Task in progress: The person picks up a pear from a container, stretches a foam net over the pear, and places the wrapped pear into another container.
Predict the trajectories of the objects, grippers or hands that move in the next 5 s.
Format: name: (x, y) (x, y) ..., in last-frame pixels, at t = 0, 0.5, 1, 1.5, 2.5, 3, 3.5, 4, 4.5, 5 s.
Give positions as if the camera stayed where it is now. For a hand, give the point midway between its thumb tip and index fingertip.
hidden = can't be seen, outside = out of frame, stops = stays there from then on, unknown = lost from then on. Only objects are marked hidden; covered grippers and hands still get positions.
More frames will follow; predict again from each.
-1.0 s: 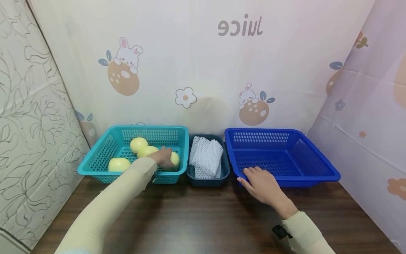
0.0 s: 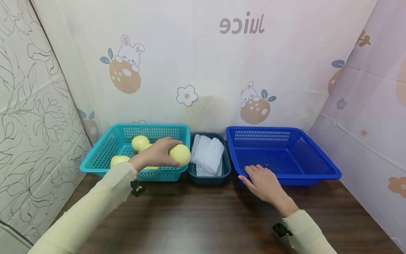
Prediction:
yellow pear: (180, 155) (187, 164) (199, 184) (205, 199) stops
left hand: (187, 155) (196, 163) (209, 183) (216, 198) (216, 201) stops
right hand: (249, 176) (249, 176) (249, 176) (249, 177) (249, 175) (248, 172) (239, 144) (230, 132) (223, 138) (220, 144)

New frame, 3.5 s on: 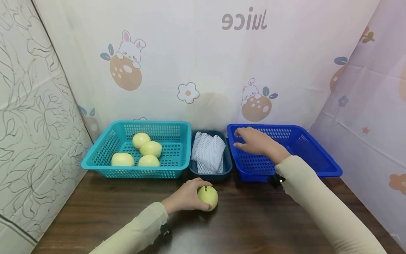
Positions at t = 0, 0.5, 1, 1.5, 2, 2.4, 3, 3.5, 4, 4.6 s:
white foam net: (213, 153) (213, 153) (213, 153) (213, 155) (213, 154) (212, 149) (213, 142) (219, 155) (221, 161) (221, 157)
left hand: (218, 199) (218, 198) (218, 198) (218, 198) (218, 198) (218, 199) (218, 198) (218, 197) (217, 197) (216, 183)
right hand: (241, 141) (232, 130) (224, 136) (222, 141) (220, 140) (219, 133) (219, 126) (230, 141) (233, 148) (234, 144)

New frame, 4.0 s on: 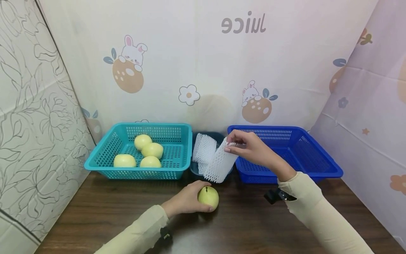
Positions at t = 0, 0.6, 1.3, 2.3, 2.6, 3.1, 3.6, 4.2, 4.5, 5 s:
white foam net: (221, 161) (221, 157) (215, 155) (209, 157) (211, 162) (216, 168) (207, 167) (208, 167) (208, 170) (207, 179)
left hand: (218, 198) (216, 183) (210, 168) (202, 157) (205, 160) (213, 163) (212, 164) (210, 163) (207, 162) (204, 169)
right hand: (233, 148) (234, 145) (233, 142) (241, 141) (232, 154) (219, 166) (221, 162) (221, 161) (220, 163) (221, 170)

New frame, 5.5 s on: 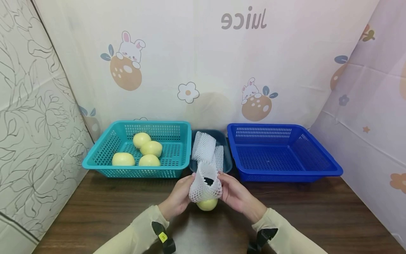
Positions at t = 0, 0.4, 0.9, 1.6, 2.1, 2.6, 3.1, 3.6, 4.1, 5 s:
yellow pear: (206, 198) (206, 198) (206, 198) (206, 198) (206, 198) (206, 198) (206, 198) (206, 193) (207, 187) (207, 183)
white foam net: (206, 183) (206, 186) (206, 188) (207, 190) (207, 194) (207, 195) (207, 196) (207, 190) (208, 186) (207, 183)
left hand: (203, 175) (203, 178) (202, 180) (203, 179) (202, 185) (201, 189) (201, 188) (201, 183) (203, 180) (207, 175)
right hand: (221, 175) (222, 178) (221, 183) (221, 187) (222, 190) (221, 192) (223, 192) (223, 189) (219, 186) (224, 175)

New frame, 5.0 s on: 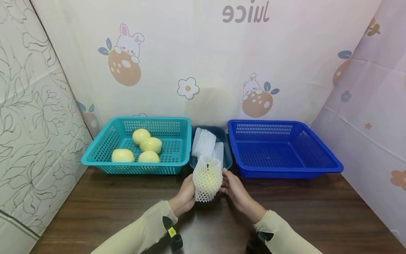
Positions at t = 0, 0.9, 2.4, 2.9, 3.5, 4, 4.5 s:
yellow pear: (207, 180) (209, 180) (258, 117) (272, 119) (274, 131) (270, 141) hidden
white foam net: (207, 179) (209, 180) (259, 119) (274, 121) (275, 132) (270, 142) hidden
left hand: (207, 172) (209, 173) (183, 168) stops
right hand: (224, 172) (213, 179) (264, 117) (279, 119) (282, 133) (279, 143) unknown

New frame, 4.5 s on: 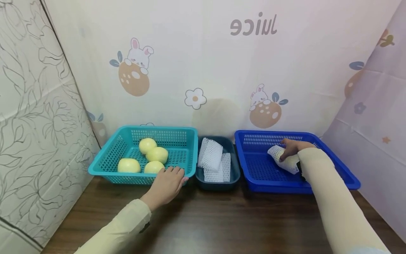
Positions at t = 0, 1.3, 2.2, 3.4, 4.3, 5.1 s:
yellow pear: (157, 155) (157, 155) (157, 155) (157, 155) (157, 155) (168, 156)
left hand: (190, 180) (190, 181) (190, 181) (159, 144) (161, 151) (177, 152)

